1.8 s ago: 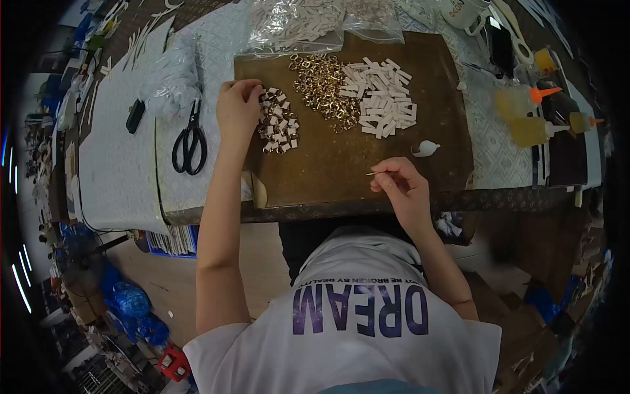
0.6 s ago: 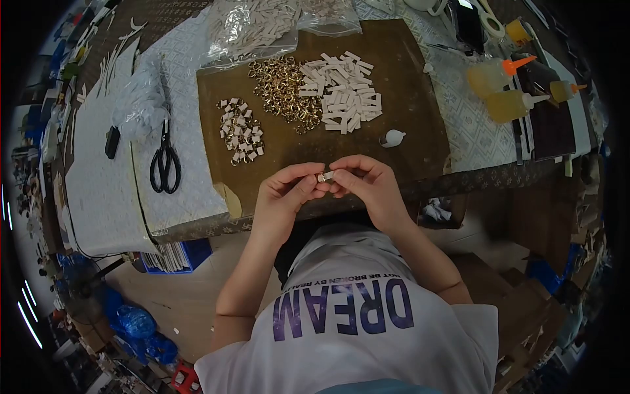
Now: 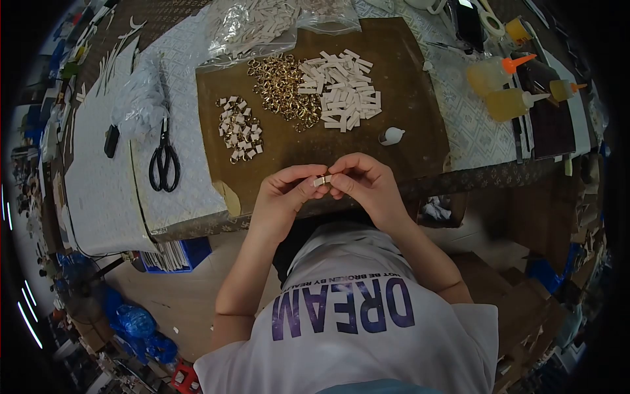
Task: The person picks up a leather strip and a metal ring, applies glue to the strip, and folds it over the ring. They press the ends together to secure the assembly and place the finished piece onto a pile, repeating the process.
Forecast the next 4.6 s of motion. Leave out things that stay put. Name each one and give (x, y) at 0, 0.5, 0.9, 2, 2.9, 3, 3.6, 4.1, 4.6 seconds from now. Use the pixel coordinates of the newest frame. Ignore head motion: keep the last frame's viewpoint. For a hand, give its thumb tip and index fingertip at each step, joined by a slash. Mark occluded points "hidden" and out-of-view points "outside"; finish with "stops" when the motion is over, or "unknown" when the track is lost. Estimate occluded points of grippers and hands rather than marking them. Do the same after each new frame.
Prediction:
small white glue bottle: (392, 136) (392, 136) (392, 136) (359, 182) (356, 179) (356, 179) (355, 178) (371, 159) (408, 127)
gold metal ring: (324, 179) (326, 185) (334, 184) (319, 171) stops
left hand: (314, 179)/(321, 167) (319, 185)/(321, 174) (323, 186)/(324, 173) (307, 176)/(309, 163) (307, 175)/(310, 164) unknown
right hand: (337, 178)/(333, 171) (335, 187)/(336, 182) (349, 182)/(352, 175) (353, 195)/(356, 165) (354, 191)/(352, 164) (354, 191)/(352, 164) (354, 189)/(351, 162) (372, 169)/(374, 143) (400, 134)/(411, 116)

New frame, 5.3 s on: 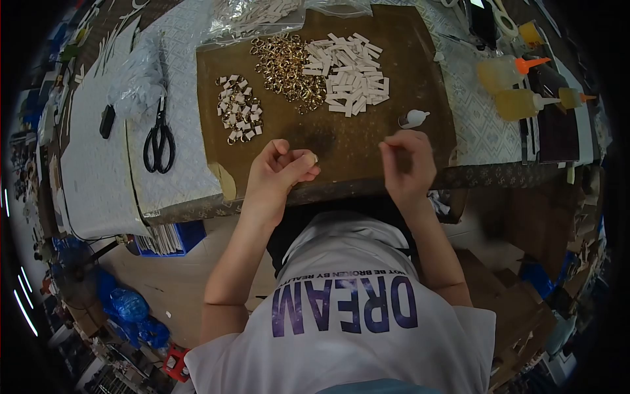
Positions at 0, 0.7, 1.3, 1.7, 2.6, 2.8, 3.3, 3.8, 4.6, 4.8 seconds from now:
small white glue bottle: (413, 119) (413, 119) (413, 119) (413, 119) (413, 119) (413, 119) (413, 119) (413, 119) (417, 120) (405, 130)
white leather strip: (315, 159) (279, 167) (247, 162) hidden hidden hidden hidden hidden hidden hidden
white leather strip: hidden (331, 112) (333, 98) (342, 90) (339, 130) (339, 131) (320, 153) (325, 165) (332, 150) (329, 151)
gold metal ring: hidden hidden hidden hidden (307, 106) (318, 128) (324, 153) (325, 163) (329, 146) (325, 147)
left hand: (307, 158)/(290, 152) (273, 167)/(251, 173) (243, 161)/(222, 180) (215, 134)/(203, 153) (305, 112)/(302, 102) (310, 126)/(311, 115) (311, 154)/(322, 140) (317, 167)/(320, 154) (320, 150)/(323, 138) (317, 151)/(318, 138)
right hand: (385, 142)/(395, 137) (341, 115)/(344, 109) (341, 103)/(346, 99) (346, 96)/(347, 88) (350, 132)/(344, 127) (352, 133)/(347, 129) (336, 152)/(331, 147) (332, 172)/(334, 167) (409, 129)/(428, 111) (394, 141)/(401, 116)

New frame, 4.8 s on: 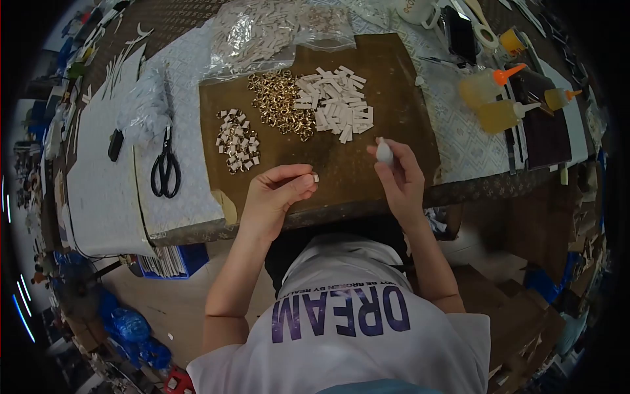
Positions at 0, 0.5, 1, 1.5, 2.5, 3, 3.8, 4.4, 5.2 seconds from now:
small white glue bottle: (385, 155) (351, 188) (348, 191) (350, 188) (383, 153) (393, 149) (403, 146) stops
white leather strip: (316, 178) (310, 180) (310, 185) (309, 181) (308, 182) (309, 182) (307, 184) (276, 184) hidden
left hand: (306, 179)/(307, 167) (301, 183)/(302, 169) (302, 187)/(304, 175) (296, 184)/(300, 172) (298, 184)/(300, 173) (299, 183)/(301, 174) (299, 184)/(282, 186) (272, 185)/(253, 199) (266, 186)/(248, 202)
right hand: (375, 166)/(380, 143) (345, 199)/(346, 173) (344, 204)/(341, 178) (346, 197)/(346, 173) (378, 165)/(380, 143) (385, 159)/(391, 138) (397, 153)/(423, 137) (331, 133)/(341, 126) (337, 123)/(344, 121)

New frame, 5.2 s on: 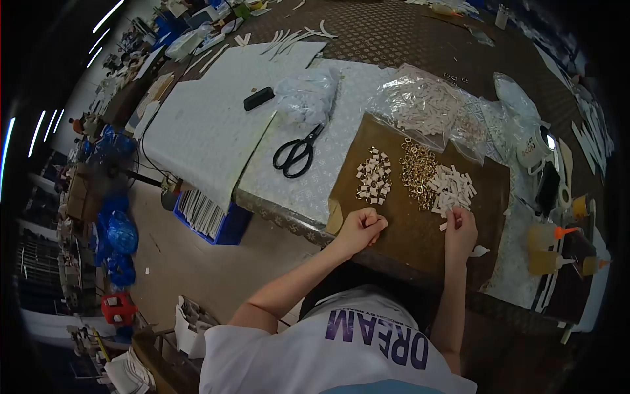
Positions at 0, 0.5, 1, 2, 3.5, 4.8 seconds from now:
white leather strip: (444, 226) (446, 232) (443, 234) (445, 234) (436, 237) (417, 241)
left hand: (385, 223)/(366, 226) (387, 224)/(368, 228) (382, 225)/(363, 230) (380, 225)/(362, 229) (380, 191)/(382, 186) (411, 237)/(418, 233)
right hand: (450, 212)/(454, 213) (447, 240)/(448, 233) (440, 240)/(441, 239) (445, 242)/(446, 239) (440, 242)/(438, 237) (424, 245)/(426, 240)

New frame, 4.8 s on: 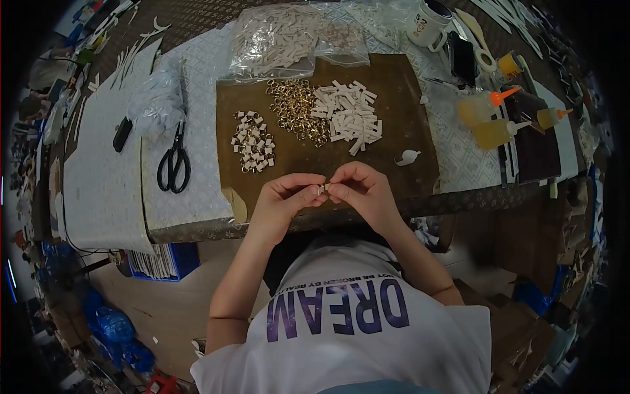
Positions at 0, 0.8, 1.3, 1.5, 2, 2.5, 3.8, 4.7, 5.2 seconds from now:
small white glue bottle: (408, 158) (408, 158) (408, 157) (401, 160) (369, 188) (366, 190) (405, 146) (412, 149) (413, 149)
white leather strip: (323, 188) (330, 184) (332, 177) (332, 177) (331, 180) (330, 185) (324, 175) (312, 168) (288, 147)
gold metal ring: (322, 189) (332, 182) (330, 174) (329, 174) (331, 177) (331, 181) (322, 171) hidden hidden
left hand: (313, 188)/(320, 178) (322, 187)/(323, 175) (324, 179)/(325, 169) (322, 177)/(323, 168) (321, 180)/(322, 170) (324, 187)/(325, 176) (315, 174)/(316, 166) (308, 169)/(294, 165) (285, 145)/(267, 150)
right hand: (333, 189)/(333, 181) (349, 187)/(354, 184) (401, 163)/(415, 145) (393, 169)/(400, 148) (364, 199)/(366, 173) (362, 200)/(363, 177) (396, 155)/(401, 138) (401, 149)/(408, 136) (405, 151)/(422, 133)

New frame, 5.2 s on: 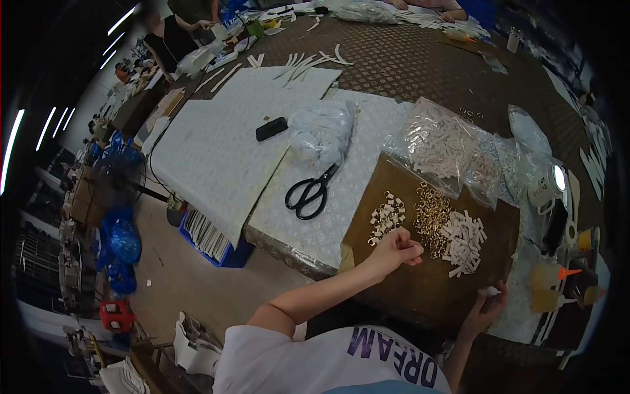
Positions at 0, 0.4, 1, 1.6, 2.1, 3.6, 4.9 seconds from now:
white leather strip: (420, 250) (414, 267) (400, 268) (378, 250) hidden hidden hidden
white leather strip: hidden hidden (460, 276) (457, 274) (474, 295) (463, 286) (446, 260)
left hand: (419, 248)/(404, 243) (413, 266)/(398, 261) (398, 266)/(379, 270) (379, 253)/(368, 258) (388, 269)/(390, 264) (380, 329)/(380, 325) (435, 252)/(441, 249)
right hand: (485, 292)/(503, 284) (486, 298)/(503, 290) (465, 305)/(468, 303) (458, 275)/(460, 272) (463, 297)/(469, 299) (465, 291)/(464, 284) (452, 266)/(449, 262)

